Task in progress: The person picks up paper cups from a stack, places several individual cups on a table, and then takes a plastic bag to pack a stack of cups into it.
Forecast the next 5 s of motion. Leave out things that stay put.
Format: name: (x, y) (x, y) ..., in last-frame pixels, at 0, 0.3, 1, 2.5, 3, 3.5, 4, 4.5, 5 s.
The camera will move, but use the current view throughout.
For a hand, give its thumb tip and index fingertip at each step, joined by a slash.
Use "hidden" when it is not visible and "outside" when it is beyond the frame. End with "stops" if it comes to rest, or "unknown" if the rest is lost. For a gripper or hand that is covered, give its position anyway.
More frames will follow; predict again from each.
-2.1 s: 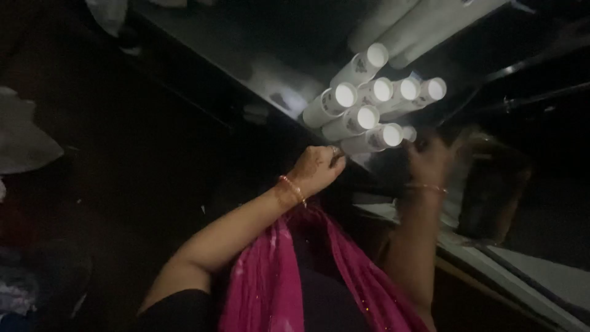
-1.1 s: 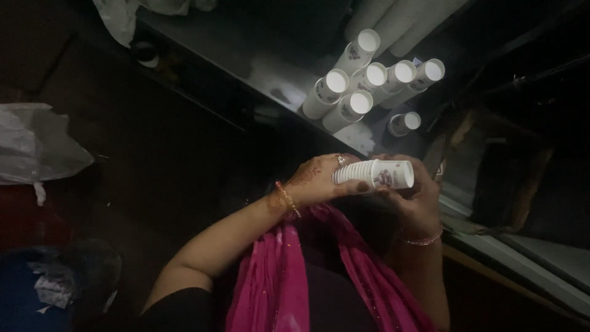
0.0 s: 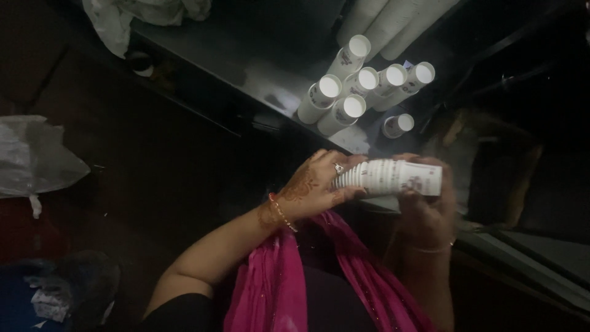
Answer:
white printed paper cup stack: (387, 178) (387, 182) (398, 187) (425, 185) (371, 155) (368, 168) (378, 177) (392, 179) (392, 184)
left hand: (360, 196)/(365, 158) (366, 202)/(363, 160) (363, 209)/(362, 163) (369, 194)/(370, 156) (331, 154)/(334, 150) (356, 180)/(356, 156) (364, 193)/(362, 162) (372, 202)/(360, 160) (368, 202)/(368, 162)
right hand: (409, 188)/(413, 165) (387, 199)/(404, 167) (391, 204)/(413, 168) (396, 192)/(422, 158) (358, 168)/(368, 149) (348, 185)/(352, 165) (375, 191)/(388, 162) (405, 193)/(416, 163) (381, 198)/(401, 166)

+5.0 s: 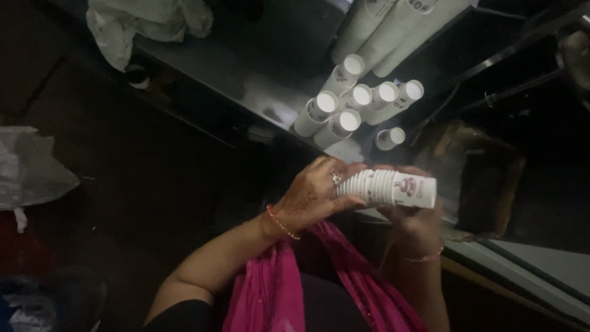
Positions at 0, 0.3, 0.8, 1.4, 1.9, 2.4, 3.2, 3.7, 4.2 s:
white printed paper cup stack: (387, 188) (385, 189) (406, 192) (409, 198) (419, 202) (436, 204) (353, 164) (344, 140) (345, 122)
white printed paper cup stack: (337, 128) (337, 128) (337, 128) (337, 128) (337, 128) (337, 128) (337, 128) (347, 107) (352, 90)
left hand: (365, 206)/(364, 167) (364, 208)/(364, 168) (363, 210)/(360, 168) (364, 214)/(366, 173) (362, 208)/(367, 167) (367, 217)/(370, 169) (329, 159)/(326, 162) (309, 139)/(312, 117) (300, 136)/(298, 114)
right hand: (377, 202)/(396, 171) (385, 200)/(396, 172) (389, 188)/(403, 171) (386, 209)/(410, 176) (402, 213)/(422, 181) (418, 207)/(437, 186) (341, 175)/(352, 154) (333, 156)/(339, 139) (362, 150)/(375, 135)

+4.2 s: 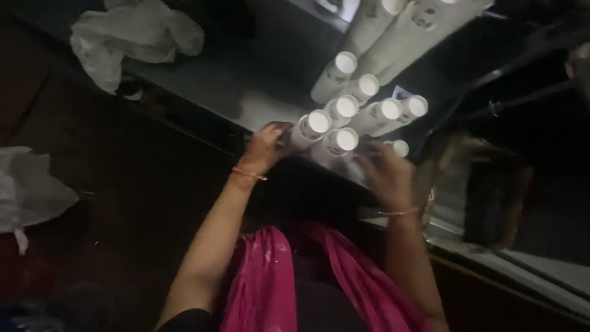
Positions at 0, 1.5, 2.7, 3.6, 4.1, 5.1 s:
white printed paper cup stack: (309, 129) (311, 109) stops
white printed paper cup stack: (438, 41) (438, 41) (475, 44) (451, 119) (411, 125) (395, 126)
left hand: (296, 147)/(292, 125) (325, 182)/(324, 174) (310, 184)/(312, 180) (386, 151)/(384, 124) (359, 158)/(351, 143) (343, 160)/(354, 146)
right hand: (357, 158)/(370, 143) (509, 195)/(503, 201) (415, 63)/(438, 36) (374, 155)/(380, 138) (381, 147)/(392, 125) (369, 146)/(382, 126)

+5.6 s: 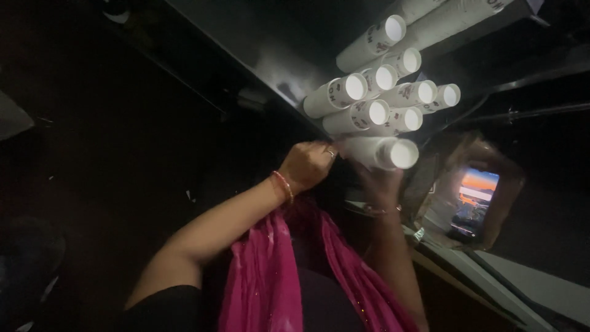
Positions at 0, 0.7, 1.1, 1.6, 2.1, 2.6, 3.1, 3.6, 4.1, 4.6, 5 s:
white printed paper cup stack: (380, 152) (387, 140) (379, 147) (381, 134) stops
white printed paper cup stack: (452, 20) (452, 20) (452, 20) (452, 20) (530, 9) (403, 156) (405, 157) (401, 168) (406, 157) stops
left hand: (332, 155)/(341, 142) (345, 156)/(364, 141) (349, 164)/(370, 159) (346, 166)/(368, 157) (340, 162)/(339, 162) (339, 154)/(343, 150) (357, 169)/(377, 160) (354, 177)/(375, 174) (367, 172)/(388, 173) (368, 192)/(381, 188) (445, 195)/(441, 189)
right hand: (352, 159)/(370, 143) (385, 155)/(411, 131) (382, 163)/(398, 132) (581, 2)/outside (521, 14)/outside (368, 169)/(380, 149) (401, 178)/(421, 147) (402, 182)/(407, 150) (434, 141)/(452, 126) (458, 177)/(466, 165) (489, 245)/(479, 238)

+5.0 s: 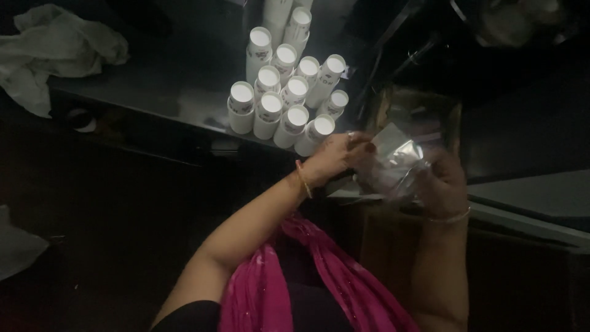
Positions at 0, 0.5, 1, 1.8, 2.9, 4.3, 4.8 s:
white printed paper cup stack: (291, 126) (291, 126) (291, 126) (291, 126) (291, 126) (291, 126) (306, 140)
white printed paper cup stack: (315, 135) (315, 135) (315, 135) (315, 135) (388, 222) hidden hidden
clear plastic bag: (395, 161) (361, 194) (361, 184) (347, 167) (384, 218) hidden hidden
clear plastic bag: hidden hidden hidden hidden (341, 188) (341, 208) (308, 146)
left hand: (371, 148)/(371, 146) (301, 163)/(305, 164) (350, 180)/(353, 165) (317, 151)/(323, 144) (346, 202)/(347, 195) (333, 198)/(326, 200) (285, 143)/(286, 140)
right hand: (421, 167)/(416, 167) (396, 188)/(402, 188) (374, 189)/(362, 180) (359, 116)/(355, 116) (392, 240)/(384, 220) (330, 173)/(337, 180) (308, 127)/(311, 124)

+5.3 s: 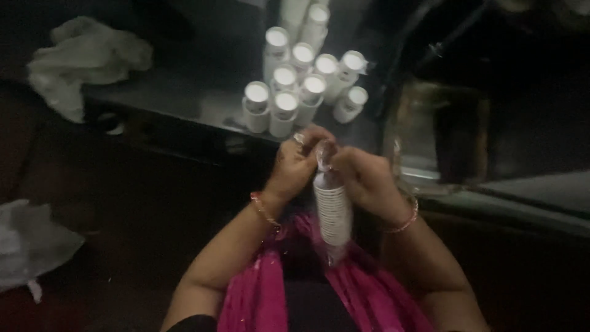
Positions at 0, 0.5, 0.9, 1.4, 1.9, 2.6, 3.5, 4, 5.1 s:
white printed paper cup stack: (310, 98) (310, 98) (310, 98) (310, 98) (310, 98) (310, 106) (300, 125) (300, 125) (363, 208)
white printed paper cup stack: (333, 207) (456, 256) hidden hidden hidden hidden hidden hidden hidden
clear plastic bag: (331, 198) (454, 256) hidden hidden hidden hidden hidden hidden hidden
clear plastic bag: hidden hidden hidden (376, 184) (336, 182) (321, 200) (325, 197) (336, 150) (362, 205)
left hand: (330, 147)/(332, 142) (358, 185)/(359, 183) (339, 181)/(340, 178) (371, 169)/(380, 165) (304, 153)/(305, 151) (313, 190)/(312, 186) (323, 171)/(323, 181) (308, 135)/(316, 131) (346, 182)/(348, 177)
right hand: (344, 165)/(340, 156) (443, 243)/(449, 246) (414, 151)/(411, 141) (389, 185)/(393, 179) (372, 176)/(381, 175) (312, 114)/(323, 101) (341, 170)/(339, 176) (335, 106)/(338, 106) (385, 222)/(382, 212)

